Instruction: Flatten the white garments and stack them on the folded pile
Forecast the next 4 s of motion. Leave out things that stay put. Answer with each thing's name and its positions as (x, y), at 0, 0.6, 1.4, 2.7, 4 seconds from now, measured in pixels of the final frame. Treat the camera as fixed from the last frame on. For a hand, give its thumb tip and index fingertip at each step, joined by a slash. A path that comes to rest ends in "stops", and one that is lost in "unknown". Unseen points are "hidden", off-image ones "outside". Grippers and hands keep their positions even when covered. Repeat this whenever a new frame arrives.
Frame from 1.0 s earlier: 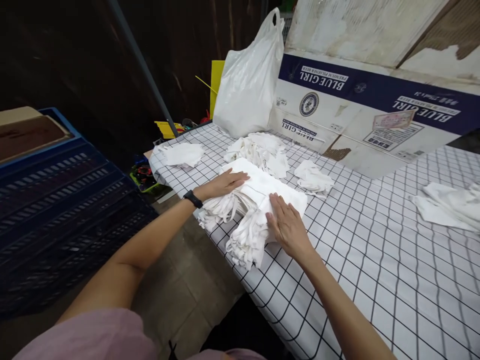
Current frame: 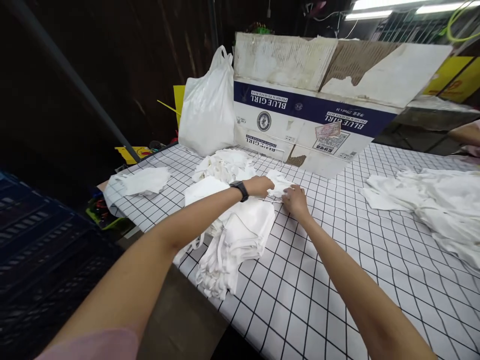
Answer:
white bra top with thin straps: (278, 185) (310, 192) (343, 318) (349, 334) outside
left hand: (265, 196)/(272, 194) (309, 187)/(304, 191) (356, 298)/(339, 271) (327, 350)/(314, 344) (337, 302)/(316, 289)
right hand: (283, 194)/(282, 192) (337, 174)/(333, 178) (411, 319)/(401, 322) outside outside

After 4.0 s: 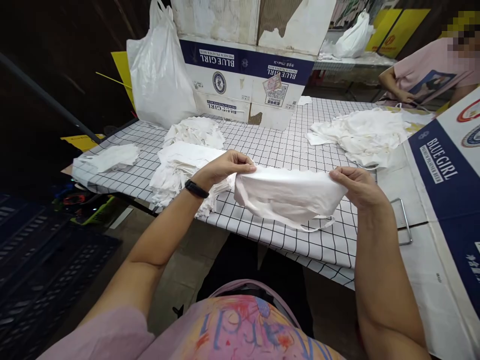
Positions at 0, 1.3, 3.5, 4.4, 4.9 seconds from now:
white bra top with thin straps: (289, 195) (282, 214) (282, 226) (310, 266) outside
left hand: (258, 171)/(253, 175) (246, 218)/(247, 220) (244, 209)/(238, 215) (300, 244)/(309, 238) outside
right hand: (328, 174)/(331, 183) (321, 229)/(317, 223) (319, 259)/(320, 258) (356, 286)/(341, 278) outside

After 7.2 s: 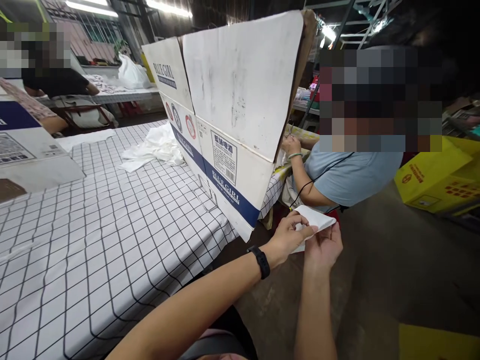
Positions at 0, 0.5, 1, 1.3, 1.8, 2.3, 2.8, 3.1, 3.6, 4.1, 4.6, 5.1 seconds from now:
white bra top with thin straps: (313, 222) (315, 260) (178, 298) (106, 295) (23, 258) (14, 233) outside outside outside outside outside outside
left hand: (322, 228)/(311, 231) (319, 322)/(305, 315) (165, 269)/(191, 249) (56, 255)/(82, 263) outside outside outside outside unknown
right hand: (333, 220)/(327, 218) (342, 250)/(339, 251) (203, 247)/(201, 241) (112, 232)/(122, 230) (91, 207)/(114, 209) (55, 176)/(84, 178) (57, 177)/(91, 187) (73, 203)/(111, 193) (31, 180)/(79, 187) (21, 171)/(101, 164) (28, 167)/(75, 153) unknown

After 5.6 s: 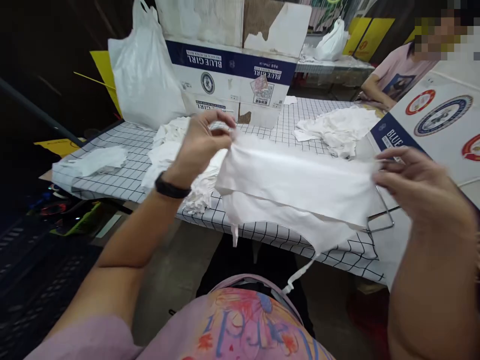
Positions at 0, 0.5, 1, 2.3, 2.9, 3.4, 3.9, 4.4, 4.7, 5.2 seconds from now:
white bra top with thin straps: (294, 192) (276, 194) stops
left hand: (234, 143)/(236, 134) (243, 175)/(247, 169) (280, 193)/(285, 186) (312, 212)/(317, 203) (311, 213)/(322, 204) unknown
right hand: (350, 180)/(355, 164) (310, 183)/(310, 174) (317, 195)/(317, 187) (306, 260)/(301, 270) (327, 305)/(315, 287) (308, 241)/(305, 243) (299, 245)/(296, 253) (302, 265)/(295, 269) (314, 297)/(309, 310) (342, 305)/(330, 295)

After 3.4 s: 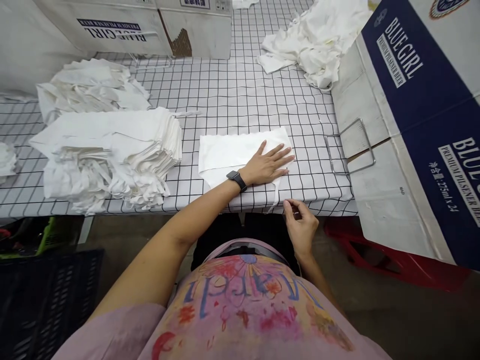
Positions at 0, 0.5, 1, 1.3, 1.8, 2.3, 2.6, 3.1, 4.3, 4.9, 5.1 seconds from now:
right hand: (286, 202)/(284, 203) (278, 208)/(276, 215) (282, 227)/(277, 230) (295, 251)/(291, 260) (321, 256)/(309, 248) (294, 199)/(289, 201) (282, 177)/(282, 175) (273, 160)/(272, 165) (272, 154)/(274, 163) (267, 155)/(273, 164) (272, 163)/(273, 168)

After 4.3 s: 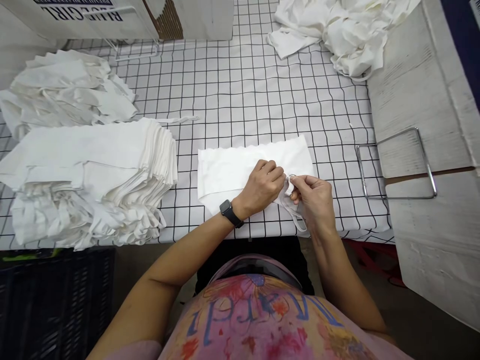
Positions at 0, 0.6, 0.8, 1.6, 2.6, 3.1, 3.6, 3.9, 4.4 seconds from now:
white bra top with thin straps: (255, 172) (255, 172) (255, 172) (256, 177) (251, 189) (247, 200) (247, 201) (247, 197) (246, 191)
left hand: (283, 176)/(278, 185) (283, 177)/(278, 188) (280, 176)/(277, 187) (220, 204)/(225, 201) (204, 229)/(226, 216) stops
right hand: (289, 177)/(292, 189) (284, 180)/(290, 190) (292, 193)/(291, 194) (292, 255)/(287, 252) (244, 295)/(240, 289) (262, 321)/(251, 307) (255, 326)/(247, 309) (283, 285)/(273, 271) (287, 258)/(276, 244)

